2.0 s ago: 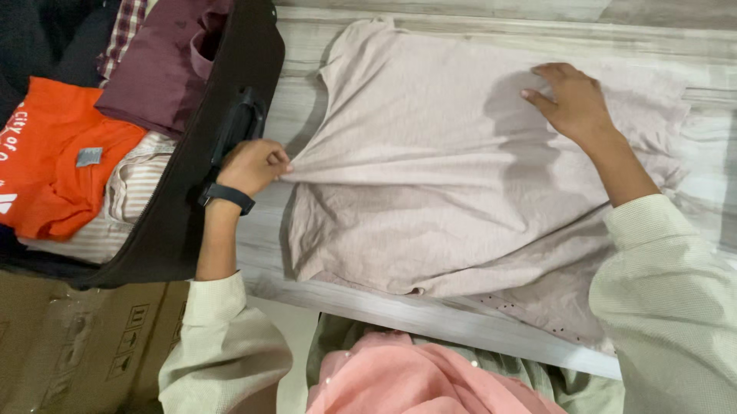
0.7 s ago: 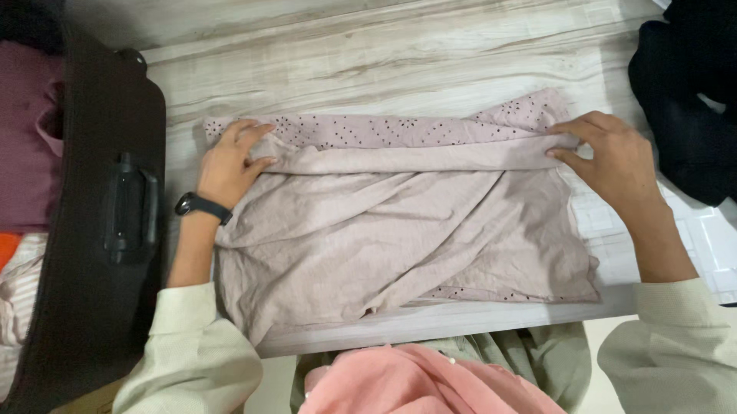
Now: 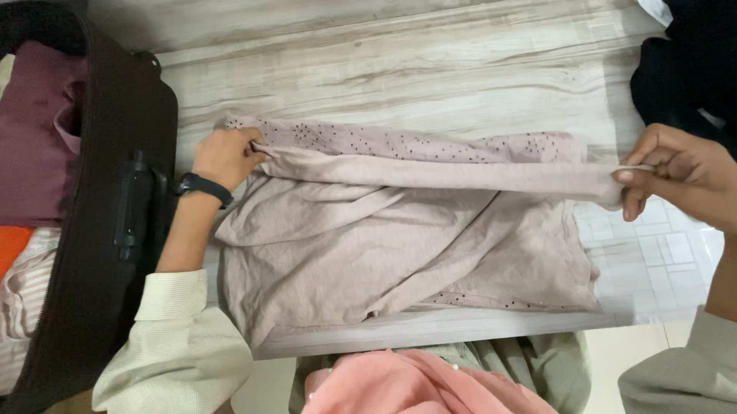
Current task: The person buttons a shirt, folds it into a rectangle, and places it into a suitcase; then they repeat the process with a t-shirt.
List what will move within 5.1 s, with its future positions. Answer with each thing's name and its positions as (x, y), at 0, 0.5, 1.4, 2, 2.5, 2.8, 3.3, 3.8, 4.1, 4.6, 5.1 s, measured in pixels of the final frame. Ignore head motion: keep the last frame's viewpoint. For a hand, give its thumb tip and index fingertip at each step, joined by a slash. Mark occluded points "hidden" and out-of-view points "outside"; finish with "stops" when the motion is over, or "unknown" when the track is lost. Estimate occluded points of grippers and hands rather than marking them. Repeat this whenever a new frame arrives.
pale pink eyelet t-shirt: (409, 219) (394, 156) (369, 114) (381, 121) (374, 125) (370, 121) (369, 121) (369, 120) (387, 124) (383, 162) (387, 165)
left hand: (264, 154)/(258, 145) (281, 49)/outside (377, 192)/(374, 169) (382, 216)/(380, 211) (376, 205)/(372, 200) (372, 201)/(368, 196) (366, 200)/(361, 196) (358, 188)/(354, 187) (358, 205)/(353, 201) (364, 224)/(352, 192) (374, 287)/(375, 227)

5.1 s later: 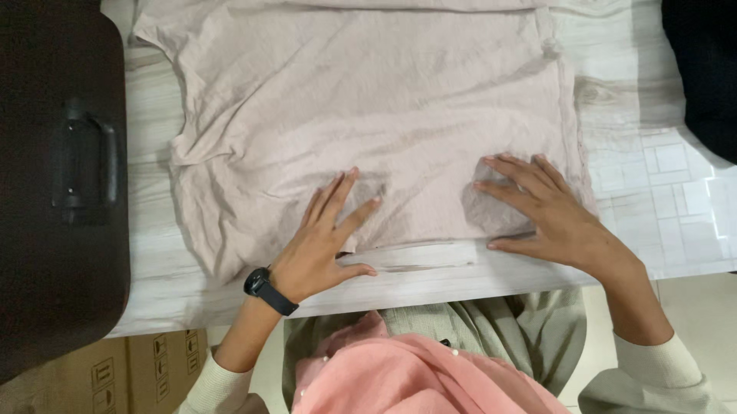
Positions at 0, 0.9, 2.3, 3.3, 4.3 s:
pale pink eyelet t-shirt: (374, 121) (345, 74) (352, 79) (368, 101) (384, 97)
left hand: (366, 260)/(364, 194) (290, 108)/(278, 90) (170, 162)/(167, 163) (202, 222)/(195, 222) (234, 145)/(227, 141)
right hand: (493, 246)/(479, 181) (521, 58)/(538, 25) (354, 171)/(334, 125) (389, 191)/(368, 143) (389, 194)/(367, 144)

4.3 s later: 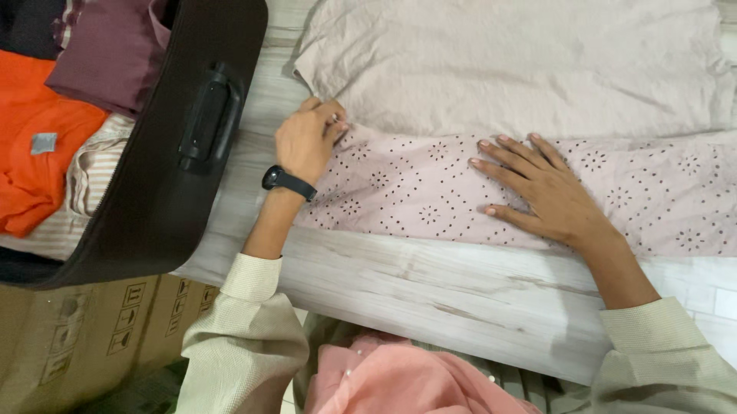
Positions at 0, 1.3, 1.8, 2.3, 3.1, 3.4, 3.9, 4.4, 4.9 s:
pale pink eyelet t-shirt: (507, 121) (482, 148) (467, 146) (463, 148) (496, 176) (502, 181) (497, 187) (496, 184) (491, 185)
left hand: (344, 130)/(340, 125) (429, 120)/(444, 89) (368, 67)/outside (364, 62)/(368, 28) (373, 162)/(376, 147) (379, 175)/(363, 165) (395, 137)/(371, 114) (349, 151)/(334, 136) (300, 184)/(290, 174)
right hand: (482, 215)/(473, 161) (607, 125)/(611, 89) (597, 68)/outside (595, 62)/outside (658, 177)/(680, 144) (690, 179)/(700, 173) (458, 164)/(462, 125) (431, 163)/(430, 125) (428, 165)/(426, 127)

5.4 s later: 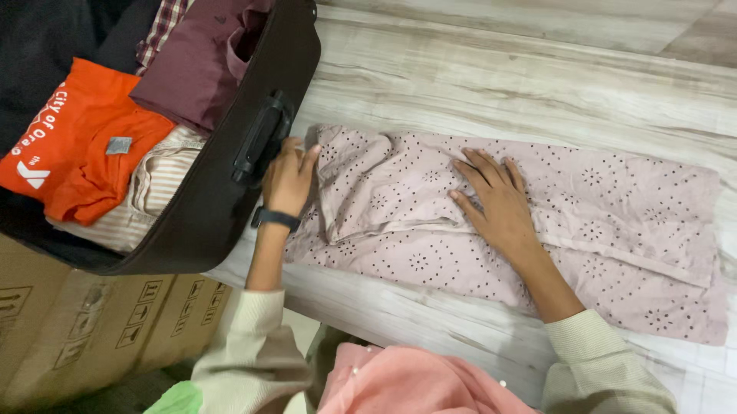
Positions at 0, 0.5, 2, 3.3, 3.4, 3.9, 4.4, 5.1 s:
pale pink eyelet t-shirt: (507, 224) (502, 223) (505, 221) (468, 222) (463, 220) (528, 240) (517, 244) (491, 225)
left hand: (319, 153)/(304, 146) (316, 124)/(300, 104) (599, 260)/(611, 211) (499, 216)/(484, 173) (524, 231)/(496, 185) (518, 206)/(539, 191) (497, 220)/(470, 171) (518, 245)/(499, 197)
right hand: (453, 196)/(456, 163) (454, 195)/(457, 161) (710, 256)/outside (586, 263)/(627, 242) (573, 270)/(605, 251) (533, 240)/(558, 193) (523, 237)/(550, 202) (530, 237)/(513, 221)

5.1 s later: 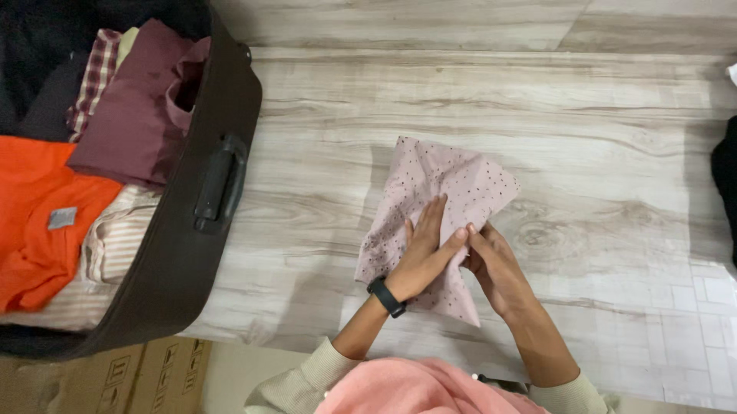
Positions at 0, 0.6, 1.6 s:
pale pink eyelet t-shirt: (438, 224) (301, 202) (28, 110)
left hand: (463, 236)/(441, 198) (247, 187)/(285, 182) (115, 96)/(96, 70)
right hand: (472, 227)/(458, 217) (359, 197)/(320, 175) (271, 192)/(265, 151)

